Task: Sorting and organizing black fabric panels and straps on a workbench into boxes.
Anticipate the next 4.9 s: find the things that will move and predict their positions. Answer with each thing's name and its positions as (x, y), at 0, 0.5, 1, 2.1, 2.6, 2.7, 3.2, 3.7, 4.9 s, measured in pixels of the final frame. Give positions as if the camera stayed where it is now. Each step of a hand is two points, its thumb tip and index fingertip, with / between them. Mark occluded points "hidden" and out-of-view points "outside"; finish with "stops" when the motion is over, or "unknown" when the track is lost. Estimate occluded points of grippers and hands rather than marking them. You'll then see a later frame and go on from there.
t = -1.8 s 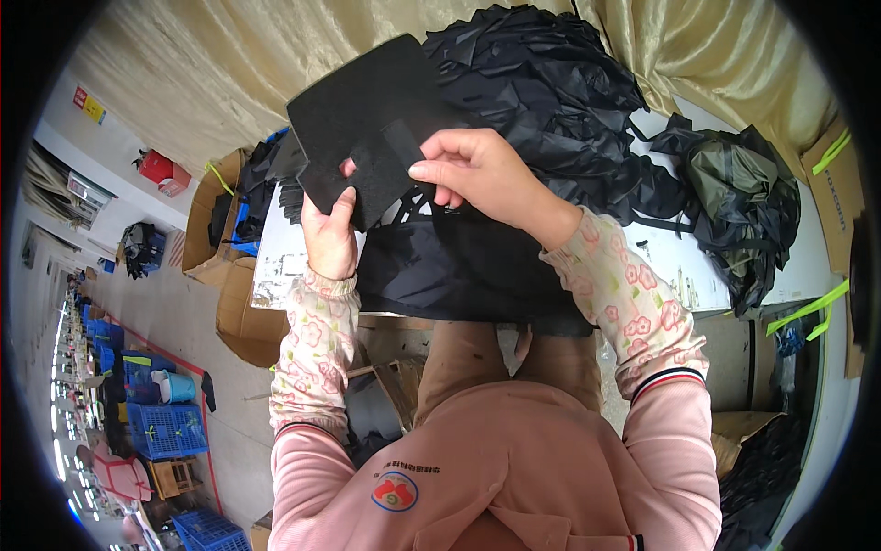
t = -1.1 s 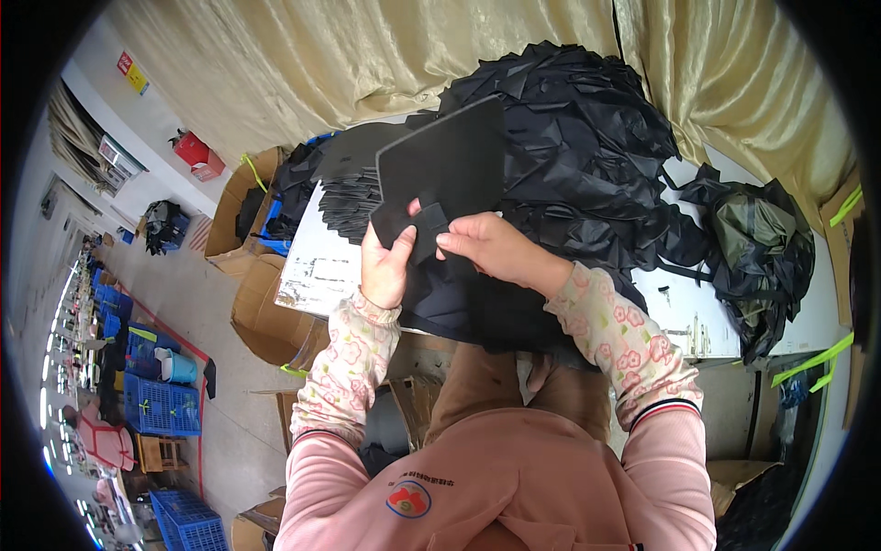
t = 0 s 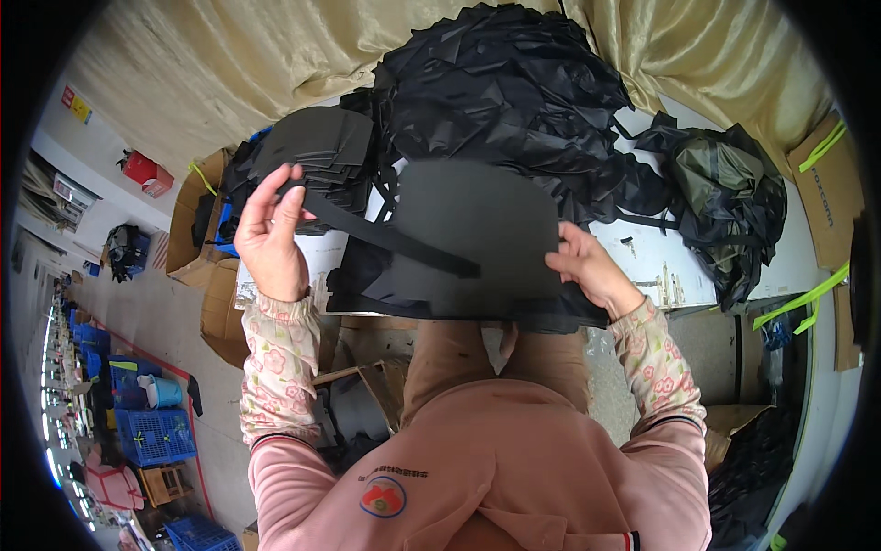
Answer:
dark gray foam panel: (475, 234) (557, 269) (557, 263) (559, 277) stops
black webbing strap: (385, 237) (431, 288) (463, 295) stops
black fabric panel: hidden hidden (529, 192) (529, 192) (517, 177) (508, 187) (490, 192) (461, 216) outside
left hand: (301, 194)/(288, 168) (310, 266)/(297, 253) (526, 304)/(546, 304) (522, 341)/(533, 339) (495, 184)/(489, 145) (505, 172)/(503, 145) (482, 155)/(473, 155) (457, 169)/(448, 174) (341, 90)/(323, 90)
right hand: (549, 256)/(543, 235) (597, 295)/(598, 284) (607, 288)/(604, 276) (599, 199)/(596, 192) (552, 162)/(547, 159) (546, 161)/(539, 157) (507, 174)/(525, 133) (512, 189)/(497, 154) unknown

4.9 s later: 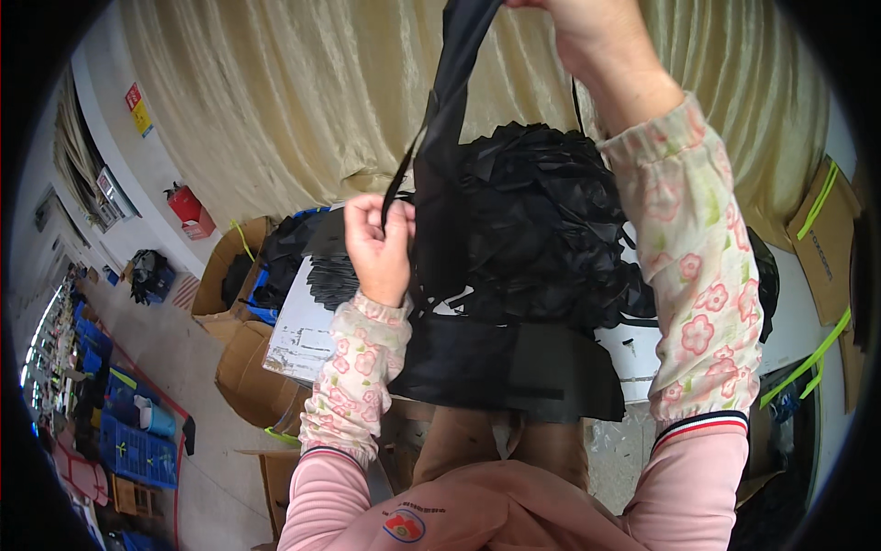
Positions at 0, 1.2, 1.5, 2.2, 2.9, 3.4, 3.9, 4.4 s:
black fabric panel: (440, 152) (502, 314) (503, 367) (486, 365) (471, 361) stops
dark gray foam panel: (330, 234) (330, 234) (330, 234) (330, 234) (353, 233) (368, 226) (445, 280) (474, 288)
black webbing strap: hidden hidden hidden hidden (429, 308) (429, 297) (438, 324) (426, 300)
left hand: (408, 208)/(395, 205) (390, 348)/(401, 333) (421, 390)/(432, 380) (356, 349)/(367, 342) (339, 268)/(338, 237) (353, 261)/(353, 237) (422, 327)/(426, 297) (412, 329)/(446, 298)
right hand: outside (634, 332)/(641, 331) (627, 390)/(634, 391) (556, 443)/(549, 395) (441, 329)/(431, 322) (440, 312)/(438, 314) (444, 323)/(447, 329) (540, 340)/(513, 294)

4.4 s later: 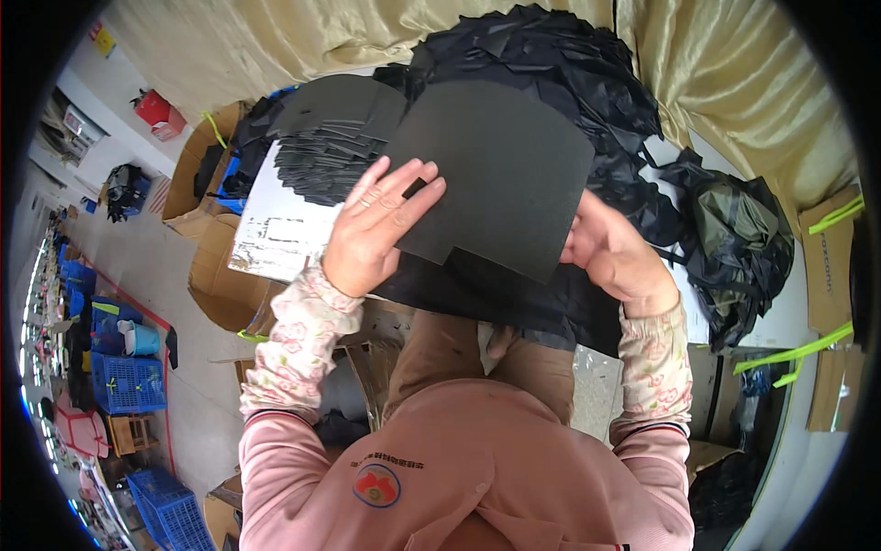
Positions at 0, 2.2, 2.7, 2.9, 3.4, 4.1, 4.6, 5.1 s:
dark gray foam panel: (489, 176) (580, 289) (601, 287) (582, 289) stops
black webbing strap: (414, 186) (475, 308) stops
black fabric panel: hidden hidden hidden (524, 197) (497, 174) (435, 81) (359, 157) (424, 192)
left hand: (394, 224)/(442, 186) (539, 318)/(550, 320) (530, 363)/(567, 319) (525, 365)/(566, 321) (530, 367)/(565, 320) (513, 134)/(502, 120) (394, 137)/(408, 138) (374, 163)/(401, 168)
right hand: (567, 261)/(535, 192) (611, 321)/(621, 312) (616, 275)/(625, 267) (560, 221)/(563, 212) (515, 150)/(510, 144) (439, 8)/outside (471, 218)/(476, 165) (458, 221)/(452, 198)

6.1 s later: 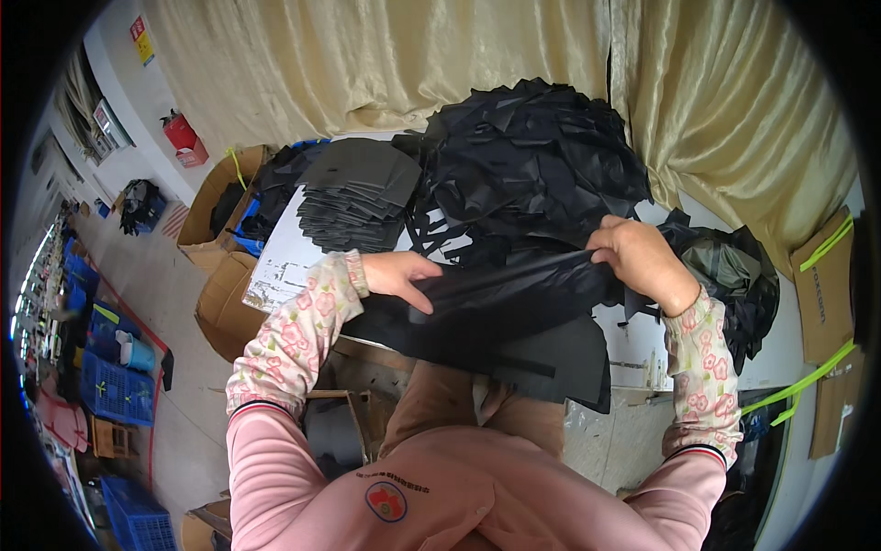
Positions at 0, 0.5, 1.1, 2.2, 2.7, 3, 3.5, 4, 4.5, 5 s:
black fabric panel: (509, 289) (489, 296) (477, 324) (450, 314) stops
dark gray foam panel: (361, 168) (361, 168) (361, 168) (366, 171) (419, 184) (509, 257) (504, 277) (467, 267) (528, 321) (559, 344)
black webbing strap: hidden hidden hidden hidden hidden (449, 292) (436, 294) (413, 299) (411, 297) (490, 341)
left hand: (428, 313)/(441, 300) (358, 285)/(364, 278) (415, 325)/(422, 305) (331, 201)/(335, 177) (375, 225)/(377, 210) (452, 299)/(469, 266) (452, 322)/(464, 291) (465, 331)/(471, 275) (311, 243)/(309, 231) (433, 351)/(444, 362)
right hand: (604, 259)/(600, 252) (626, 350)/(613, 337) (543, 349)/(541, 325) (460, 332)/(459, 331) (451, 279)/(460, 280) (474, 281)/(475, 279) (497, 276)/(495, 256) (574, 280)/(574, 254) (584, 335)/(586, 323) (601, 359)/(601, 349)

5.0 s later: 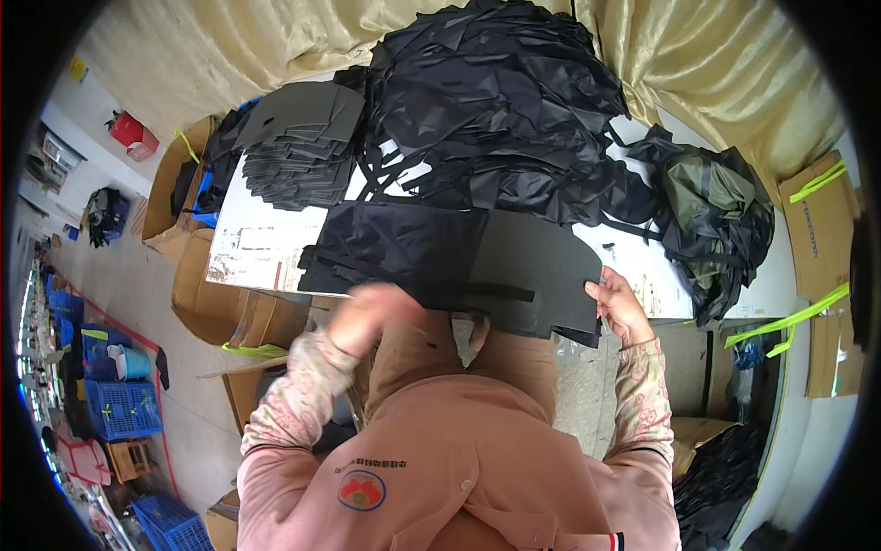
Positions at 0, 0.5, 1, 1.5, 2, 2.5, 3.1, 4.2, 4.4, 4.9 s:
dark gray foam panel: (534, 273) (528, 267) (538, 265) (554, 260) (551, 274) stops
black fabric panel: (502, 186) (502, 186) (502, 186) (502, 186) (502, 186) (478, 187) (453, 157) (471, 158) (477, 136) (474, 212)
left hand: (395, 295)/(410, 305) (511, 297)/(520, 289) (517, 306)/(524, 299) (515, 366)/(526, 369) (500, 351)/(535, 302) (466, 197)/(459, 155) (421, 169)/(408, 154) (438, 181)/(416, 151) (418, 192)/(402, 159) (406, 207)/(389, 185)
right hand: (585, 286)/(584, 275) (579, 290)/(580, 275) (580, 287)/(588, 271) (592, 283)/(596, 263) (568, 183)/(581, 180) (480, 179)/(497, 173) (515, 134)/(512, 127) (480, 111)/(484, 94) (529, 86)/(531, 78) (520, 171)/(489, 146)

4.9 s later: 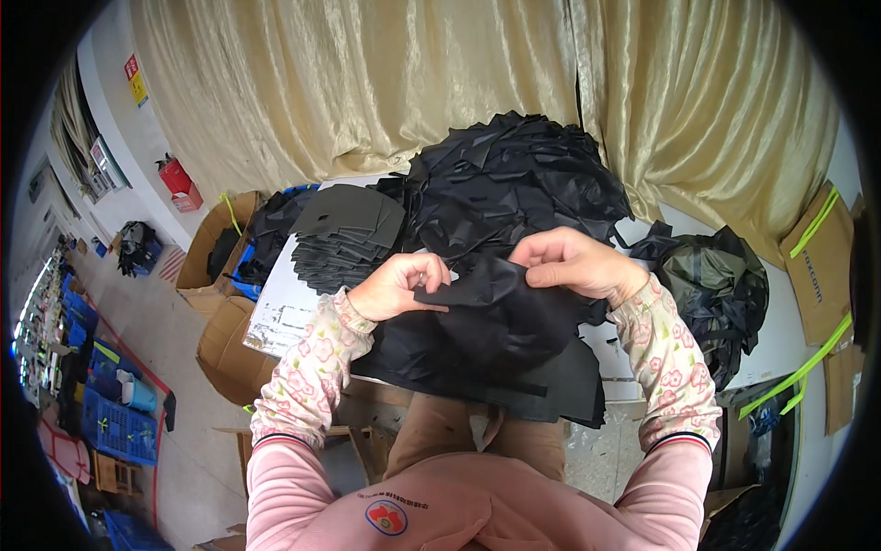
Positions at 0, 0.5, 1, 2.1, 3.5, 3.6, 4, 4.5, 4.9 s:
black fabric panel: (496, 317) (452, 339) (448, 322) (474, 359) (442, 359) stops
dark gray foam panel: (348, 212) (348, 212) (348, 212) (348, 212) (348, 212) (349, 210) (351, 211) (446, 245) (493, 280)
left hand: (442, 310)/(430, 292) (431, 310)/(418, 293) (418, 318)/(405, 297) (381, 362)/(390, 358) (324, 253)/(327, 218) (323, 249)/(329, 219) (320, 239)/(326, 218) (401, 289)/(410, 271) (427, 316)/(440, 288)
right hand: (531, 286)/(508, 265) (511, 314)/(480, 277) (519, 271)/(514, 252) (579, 420)/(577, 404) (431, 336)/(426, 330) (434, 337)/(430, 331) (438, 337)/(439, 335) (434, 298)/(440, 298) (451, 306)/(448, 292)

